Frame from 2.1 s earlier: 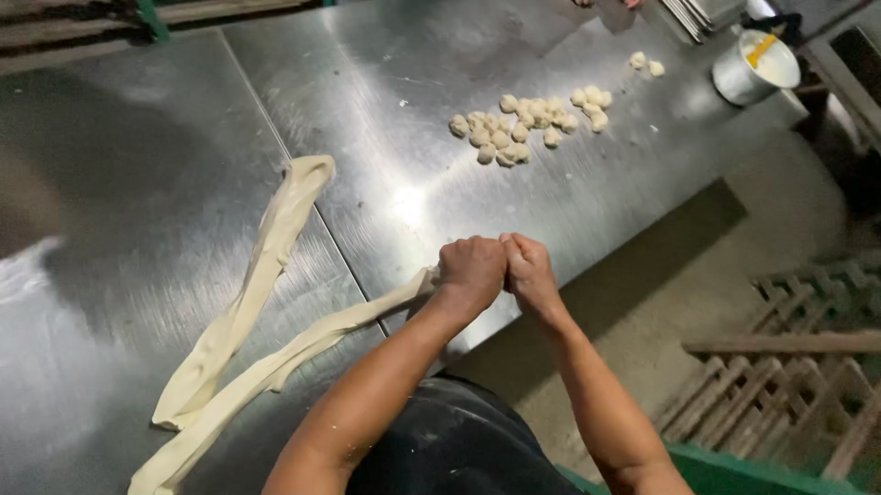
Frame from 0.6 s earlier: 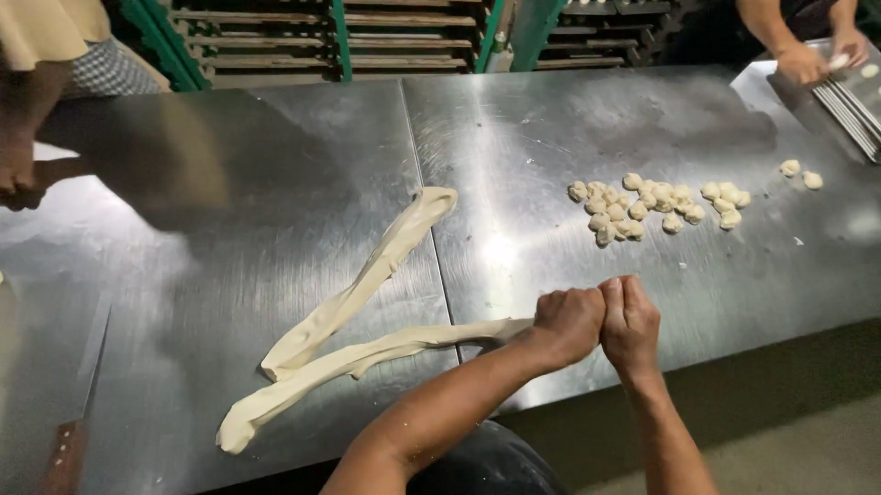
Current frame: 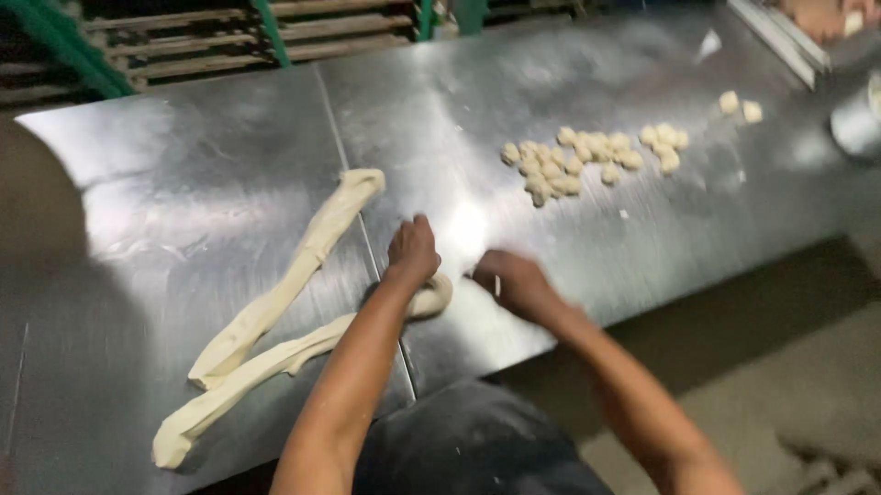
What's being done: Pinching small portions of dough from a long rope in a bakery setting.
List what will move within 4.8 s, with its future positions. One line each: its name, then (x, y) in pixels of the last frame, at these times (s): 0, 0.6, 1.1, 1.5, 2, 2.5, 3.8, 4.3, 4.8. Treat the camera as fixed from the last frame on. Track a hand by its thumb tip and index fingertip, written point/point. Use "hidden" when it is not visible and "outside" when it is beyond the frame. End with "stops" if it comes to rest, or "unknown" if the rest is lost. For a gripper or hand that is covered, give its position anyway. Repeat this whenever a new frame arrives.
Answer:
long thin dough rope: (296, 351) (333, 326) (322, 318) (278, 344) (314, 317) (321, 324) (335, 325) (306, 326) (307, 332)
left hand: (425, 248)/(425, 230) (524, 258)/(508, 258) (523, 258)/(518, 258) (418, 241)/(417, 236) (496, 286)/(483, 284) (537, 286)/(533, 287) (530, 253)/(521, 250) (501, 253)/(497, 260) (441, 285)/(442, 244)
right hand: (475, 290)/(468, 273) (519, 244)/(511, 230) (534, 220)/(527, 228) (449, 286)/(453, 284) (522, 255)/(523, 248) (537, 260)/(529, 259) (532, 223)/(529, 221) (511, 229)/(508, 255) (473, 238)/(469, 211)

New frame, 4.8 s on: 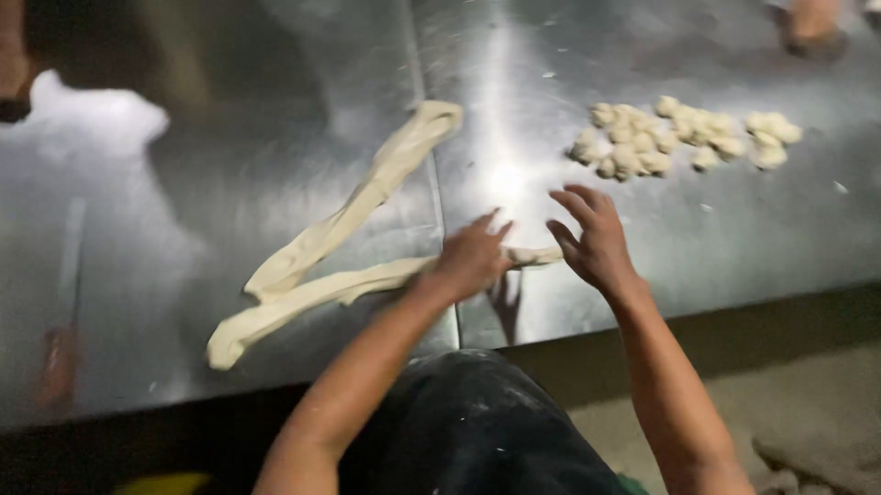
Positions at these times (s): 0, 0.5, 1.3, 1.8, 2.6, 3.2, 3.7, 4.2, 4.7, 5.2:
long thin dough rope: (365, 281) (371, 275) (406, 277) (472, 293) (464, 275) (503, 282) (498, 271) (403, 277) (399, 275) (406, 291)
left hand: (503, 262)/(513, 219) (288, 284)/(269, 268) (327, 297)/(316, 285) (318, 347)/(313, 316) (367, 269)/(332, 234) (425, 352)/(391, 326) (457, 315)/(448, 293) (580, 263)/(582, 239) (558, 263)/(542, 260) (551, 228)/(544, 227)
right hand: (551, 224)/(554, 195) (516, 263)/(510, 225) (517, 273)/(513, 263) (620, 280)/(621, 247) (533, 222)/(559, 191) (633, 237)/(659, 202) (649, 292)/(657, 266) (578, 249)/(577, 222) (570, 230)/(563, 218) (558, 202)/(558, 198)

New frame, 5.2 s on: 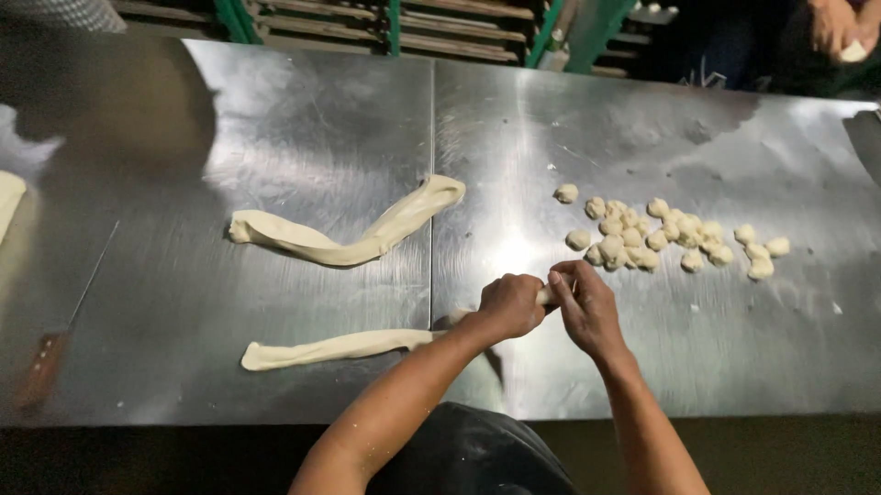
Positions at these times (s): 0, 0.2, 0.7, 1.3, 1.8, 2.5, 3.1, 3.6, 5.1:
long thin dough rope: (399, 340) (398, 339) (371, 336) (341, 328) (374, 335) (379, 321) (334, 327) (334, 337) (429, 318)
left hand: (547, 299)/(541, 297) (552, 295)/(543, 297) (500, 258)/(499, 259) (535, 298)/(522, 296) (540, 299)/(535, 299) (548, 280)/(546, 276) (523, 300)/(516, 300) (482, 251)/(489, 216) (468, 247)/(467, 243)
right hand: (554, 274)/(556, 271) (551, 265)/(542, 268) (528, 330)/(535, 340) (556, 271)/(559, 259) (557, 276)/(550, 297) (580, 257)/(580, 245) (544, 271)/(542, 289) (541, 269)/(541, 249) (471, 319)/(478, 335)

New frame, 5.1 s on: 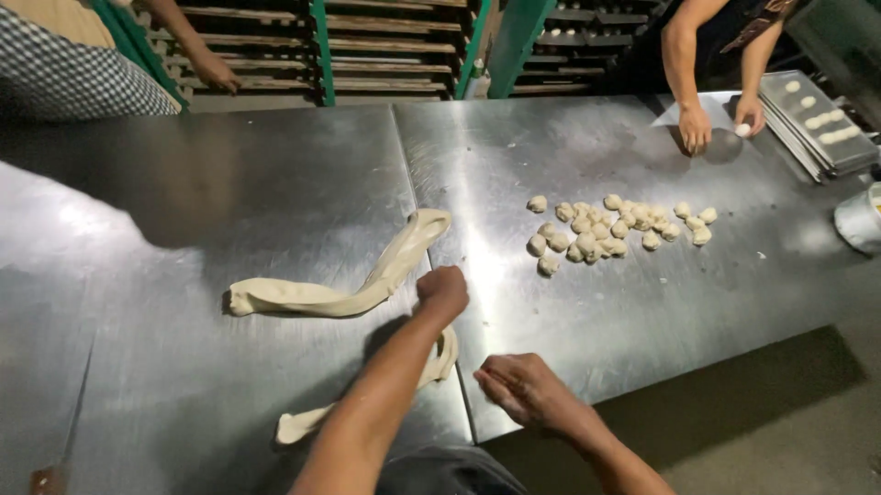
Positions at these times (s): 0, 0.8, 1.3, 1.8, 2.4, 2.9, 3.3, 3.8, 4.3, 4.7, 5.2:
long thin dough rope: (438, 366) (422, 398) (406, 395) (398, 380) (411, 398) (403, 410) (431, 392) (406, 397) (383, 411) (409, 400) (429, 396)
left hand: (456, 289)/(453, 286) (532, 324)/(515, 326) (535, 333)/(521, 329) (536, 357)/(523, 347) (552, 336)/(547, 337) (484, 315)/(481, 293) (535, 332)/(546, 275) (530, 367)/(521, 368) (526, 371)/(508, 375) (520, 346)/(516, 352) (526, 333)/(538, 286)
right hand: (494, 356)/(502, 368) (555, 294)/(550, 289) (551, 318)/(556, 301) (567, 333)/(565, 317) (560, 306)/(559, 328) (588, 286)/(590, 311) (549, 329)/(549, 307) (537, 333)/(529, 336) (527, 347)/(522, 352) (541, 336)/(537, 360) (541, 334)/(539, 313)

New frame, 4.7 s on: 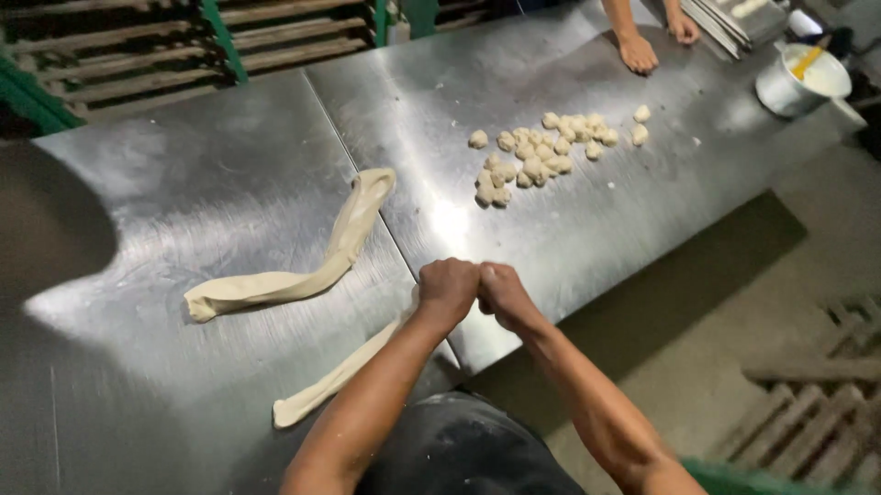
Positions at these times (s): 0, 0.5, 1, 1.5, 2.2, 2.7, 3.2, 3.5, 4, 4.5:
long thin dough rope: (369, 351) (385, 342) (387, 339) (325, 377) (338, 384) (371, 346) (414, 330) (317, 422) (458, 308) (389, 358)
left hand: (466, 280)/(465, 286) (468, 266)/(469, 219) (480, 274)/(479, 278) (455, 261)/(455, 266) (476, 308)/(465, 311) (509, 255)/(504, 258) (432, 268)/(420, 267) (457, 296)/(467, 245) (452, 323)/(445, 321) (517, 285)/(507, 283)
right hand: (481, 265)/(481, 288) (481, 263)/(476, 244) (481, 246)/(477, 256) (477, 267)/(479, 288) (481, 287)/(476, 275) (516, 229)/(517, 241) (463, 331)/(479, 337) (472, 283)/(470, 266) (473, 297)/(471, 291) (525, 257)/(518, 273)

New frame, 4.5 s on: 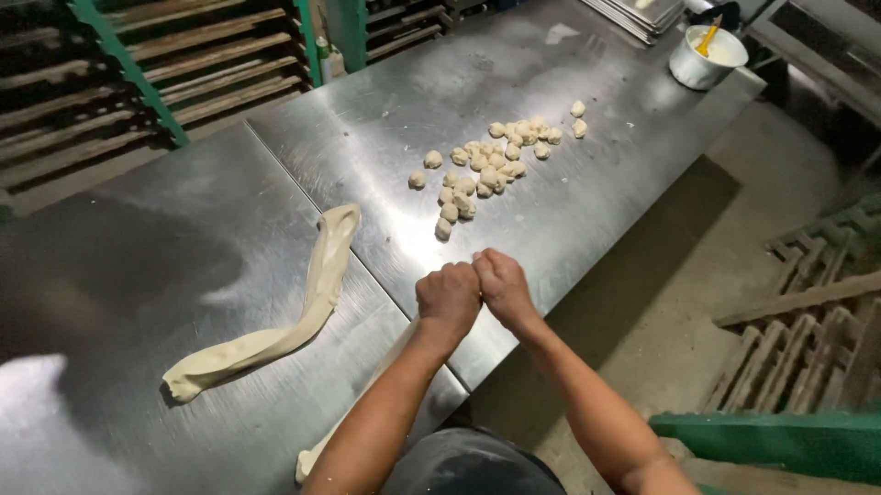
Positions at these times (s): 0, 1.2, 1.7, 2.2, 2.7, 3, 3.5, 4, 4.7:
long thin dough rope: (369, 385) (316, 425) (431, 340) (460, 274) (448, 282) (441, 287) (427, 296) (444, 281) (468, 261)
left hand: (476, 282)/(467, 282) (463, 309)/(463, 304) (423, 277)/(423, 283) (462, 288)/(454, 279) (470, 299)/(467, 299) (441, 299)/(441, 304) (434, 301)/(413, 269) (442, 282)/(439, 285) (473, 274)/(470, 279)
right hand: (477, 254)/(475, 271) (461, 276)/(456, 277) (466, 315)/(478, 332) (480, 262)/(471, 248) (465, 270)/(459, 281) (465, 325)/(466, 337) (448, 291)/(438, 281) (446, 257)/(455, 271) (488, 250)/(483, 240)

